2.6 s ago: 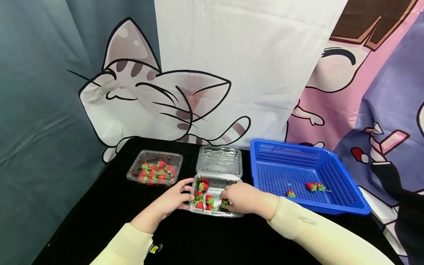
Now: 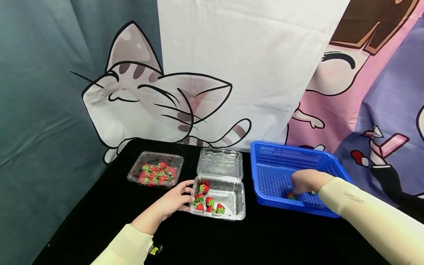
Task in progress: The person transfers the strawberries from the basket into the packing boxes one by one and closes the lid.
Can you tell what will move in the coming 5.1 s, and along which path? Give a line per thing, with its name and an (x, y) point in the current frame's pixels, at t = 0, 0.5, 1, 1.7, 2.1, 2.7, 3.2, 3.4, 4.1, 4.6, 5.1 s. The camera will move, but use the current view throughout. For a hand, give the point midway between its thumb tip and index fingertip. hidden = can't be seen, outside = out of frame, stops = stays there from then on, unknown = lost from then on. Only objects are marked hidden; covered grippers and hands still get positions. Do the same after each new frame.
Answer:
red strawberry: (291, 196) hidden hidden (287, 171) (268, 162) (228, 182) (218, 194) (216, 196) (212, 193) stops

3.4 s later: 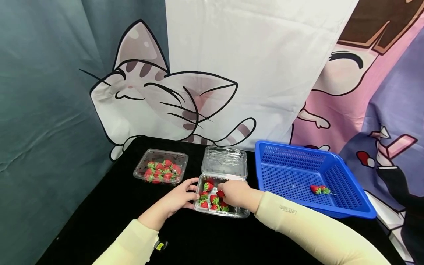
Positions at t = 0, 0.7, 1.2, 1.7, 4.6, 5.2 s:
right hand: (223, 198) (220, 187) (235, 175) (265, 169) unknown

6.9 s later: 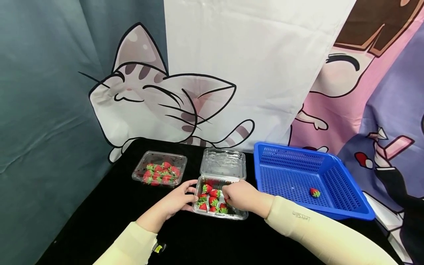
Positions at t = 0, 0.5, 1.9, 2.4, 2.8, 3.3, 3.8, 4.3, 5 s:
red strawberry: (241, 185) (223, 198) stops
red strawberry: (315, 193) (315, 193) hidden hidden (313, 194) (311, 188) (308, 182) (285, 169) hidden
right hand: (229, 200) (225, 192) (315, 193) unknown

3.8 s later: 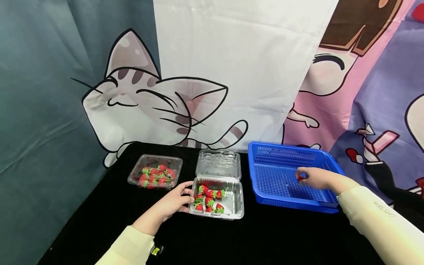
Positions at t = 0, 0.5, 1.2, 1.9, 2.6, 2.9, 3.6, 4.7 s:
red strawberry: (301, 178) (277, 166) hidden hidden (226, 206) stops
left hand: (192, 191) (192, 191) (192, 191) (192, 192) (191, 193) (188, 195) (189, 182) (186, 178)
right hand: (299, 184) (275, 171) (232, 198) (228, 205) (225, 186) (229, 185) (233, 186) (236, 181)

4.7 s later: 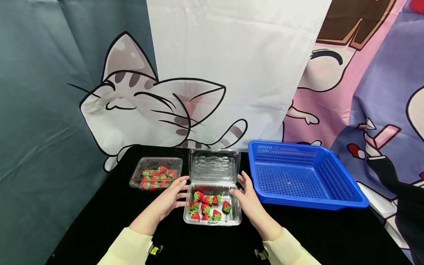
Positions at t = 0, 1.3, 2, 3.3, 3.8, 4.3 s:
clear plastic clamshell box: (213, 194) (213, 204) stops
left hand: (186, 179) (188, 193) (185, 204) (188, 215) (180, 199) (196, 183)
right hand: (236, 181) (230, 197) (237, 204) (240, 207) (239, 212) (237, 214)

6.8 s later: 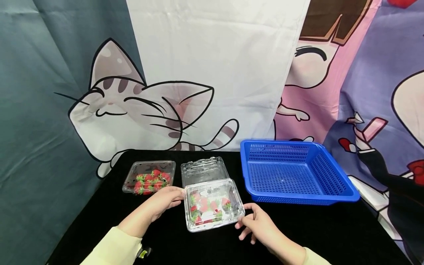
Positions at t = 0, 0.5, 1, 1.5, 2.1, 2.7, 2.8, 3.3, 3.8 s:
clear plastic clamshell box: (214, 205) (214, 205) (213, 202) (214, 202) (214, 199) (213, 195) (210, 194) (189, 193) (157, 204)
left hand: (184, 196) (184, 200) (185, 195) (186, 195) (185, 195) (182, 188) (180, 187) (158, 189) (124, 201)
right hand: (239, 216) (240, 215) (240, 214) (240, 214) (240, 208) (240, 206) (238, 205) (218, 209) (187, 220)

